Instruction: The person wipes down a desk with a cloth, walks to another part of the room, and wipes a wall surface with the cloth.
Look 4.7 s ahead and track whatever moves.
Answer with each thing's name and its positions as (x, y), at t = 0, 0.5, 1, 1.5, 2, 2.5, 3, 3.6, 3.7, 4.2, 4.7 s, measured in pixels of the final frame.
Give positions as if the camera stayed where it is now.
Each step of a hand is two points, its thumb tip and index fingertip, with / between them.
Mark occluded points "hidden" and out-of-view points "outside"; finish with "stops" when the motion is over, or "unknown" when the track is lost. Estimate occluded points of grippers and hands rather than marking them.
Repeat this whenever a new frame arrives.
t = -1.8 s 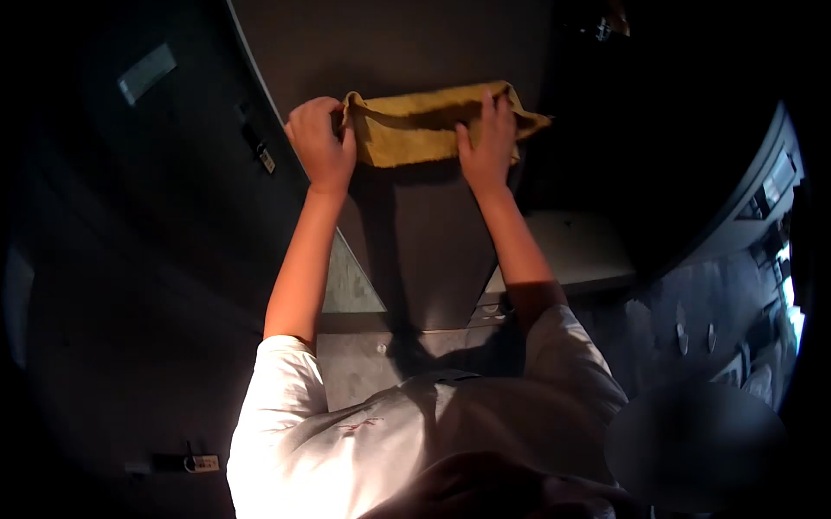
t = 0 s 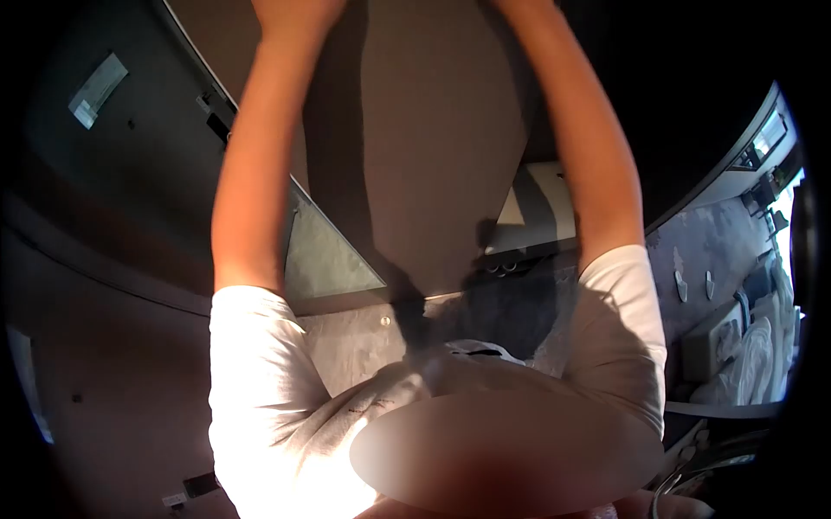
yellow cleaning cloth: hidden (453, 106) (639, 244) (682, 276) (714, 268) (733, 268) (736, 246) (738, 200) (737, 192) (742, 147) (745, 133)

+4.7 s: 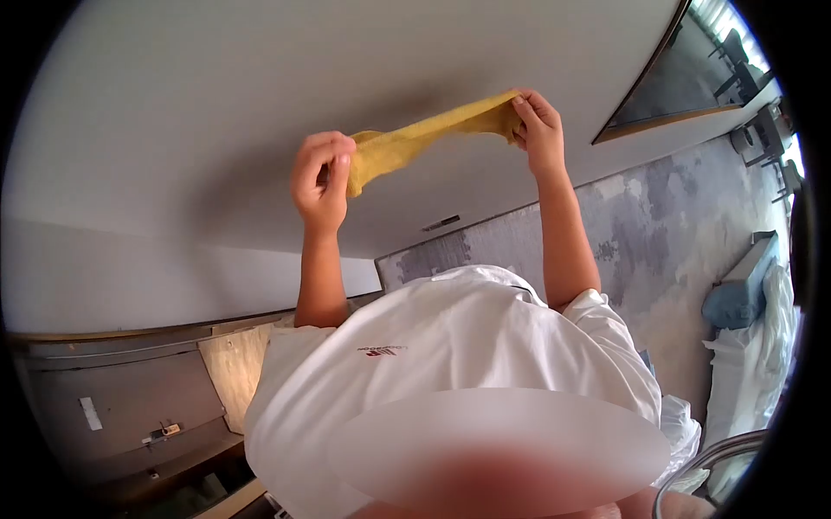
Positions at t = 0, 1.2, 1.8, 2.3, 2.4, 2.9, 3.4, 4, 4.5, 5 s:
yellow cleaning cloth: (430, 131) (264, 2) (235, 14) outside (272, 5) outside (236, 96) (284, 172) (74, 170) (96, 161)
left hand: (346, 157)/(353, 157) (206, 80)/(197, 66) (199, 55)/(144, 50) (233, 8)/(164, 4) (248, 14)/(179, 0) unknown
right hand: (516, 99)/(504, 99) outside outside outside outside unknown

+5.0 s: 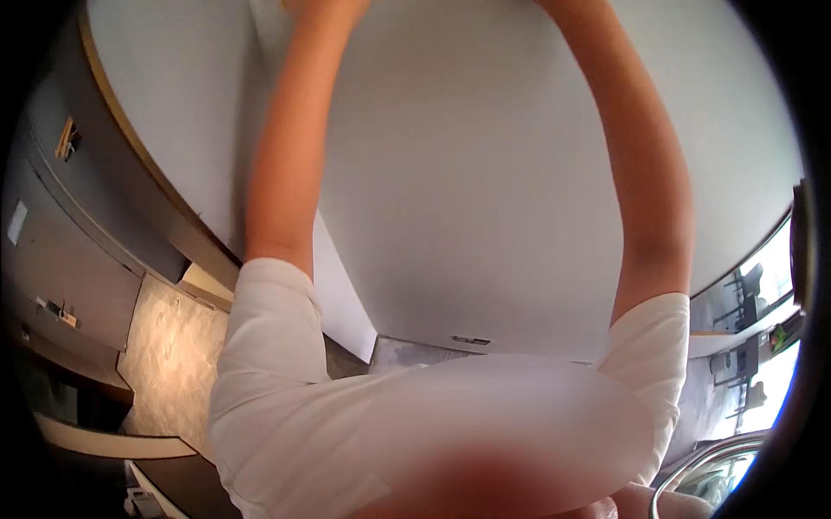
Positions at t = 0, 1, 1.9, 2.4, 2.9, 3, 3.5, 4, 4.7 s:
yellow cleaning cloth: (516, 55) (602, 157) (661, 222) (696, 199) (713, 207) (716, 210) (708, 249) (768, 176) (746, 193)

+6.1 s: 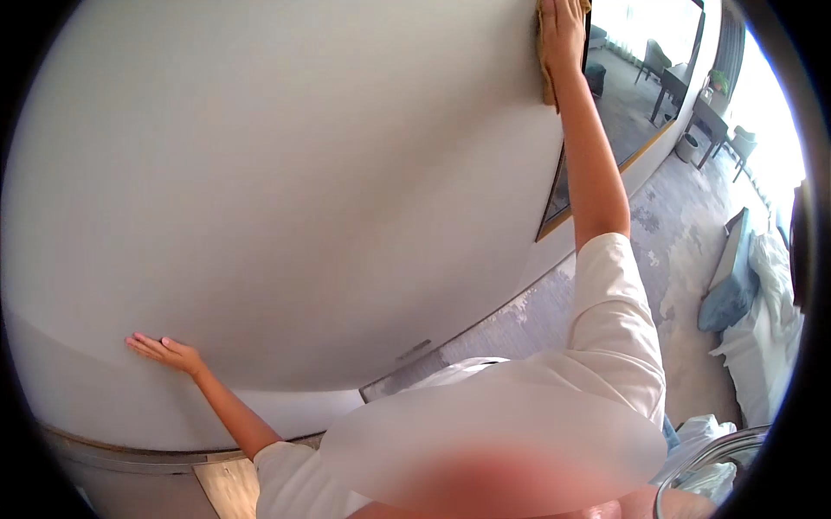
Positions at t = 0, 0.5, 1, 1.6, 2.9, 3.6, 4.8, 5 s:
yellow cleaning cloth: (551, 49) (355, 192) (547, 112) (385, 210) (482, 178) (420, 247) (477, 164) (347, 169)
right hand: (544, 1)/outside (342, 214)/(307, 202) (560, 67)/(570, 42) (367, 220)/(347, 202) (476, 151)/(480, 126) (393, 248)/(407, 216) (472, 124)/(495, 97) (322, 135)/(322, 84)

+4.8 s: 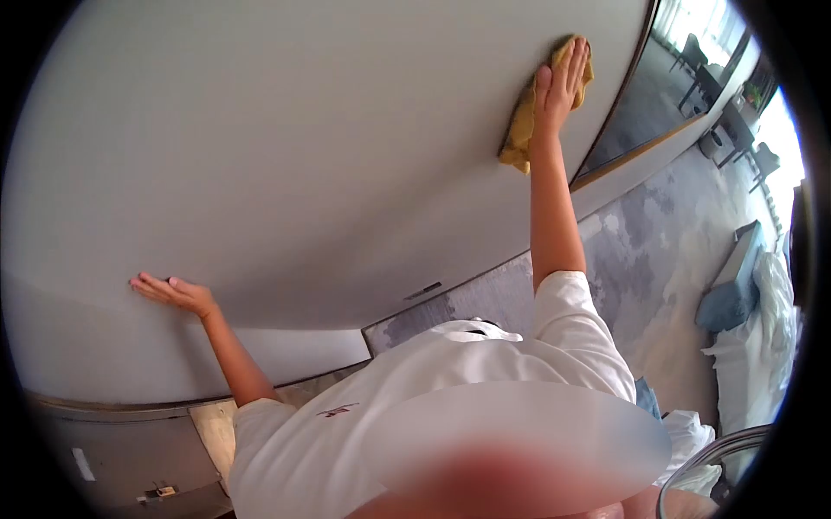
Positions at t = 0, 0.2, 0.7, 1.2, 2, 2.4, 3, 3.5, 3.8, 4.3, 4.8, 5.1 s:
yellow cleaning cloth: (540, 104) (417, 79) (126, 223) hidden (81, 235) hidden (40, 243) (85, 77) outside (96, 260) outside outside
left hand: (168, 279)/(139, 272) (169, 280)/(140, 271) (173, 288)/(151, 267) (178, 286)/(157, 266) (188, 277)/(159, 267) unknown
right hand: (540, 63)/(568, 42) (390, 39)/outside (98, 223)/(66, 215) unknown

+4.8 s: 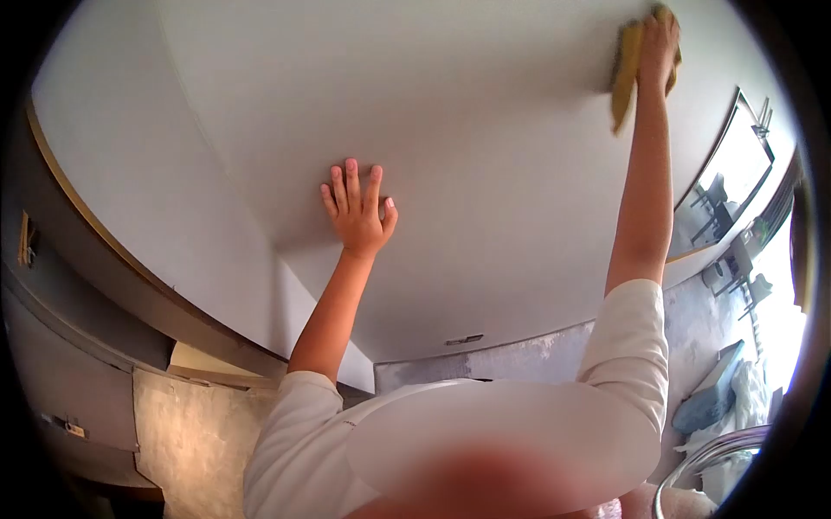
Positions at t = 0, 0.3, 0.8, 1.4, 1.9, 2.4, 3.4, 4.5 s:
yellow cleaning cloth: (639, 62) (637, 80) (355, 111) (633, 129) (467, 88) (411, 118) (601, 127) (397, 154)
right hand: (644, 21)/(654, 10) (649, 29)/(666, 24) (321, 112)/(277, 90) (655, 96)/(667, 89) (451, 44)/(451, 3) (383, 104)/(367, 58) (615, 90)/(640, 75) (371, 162)/(331, 135)

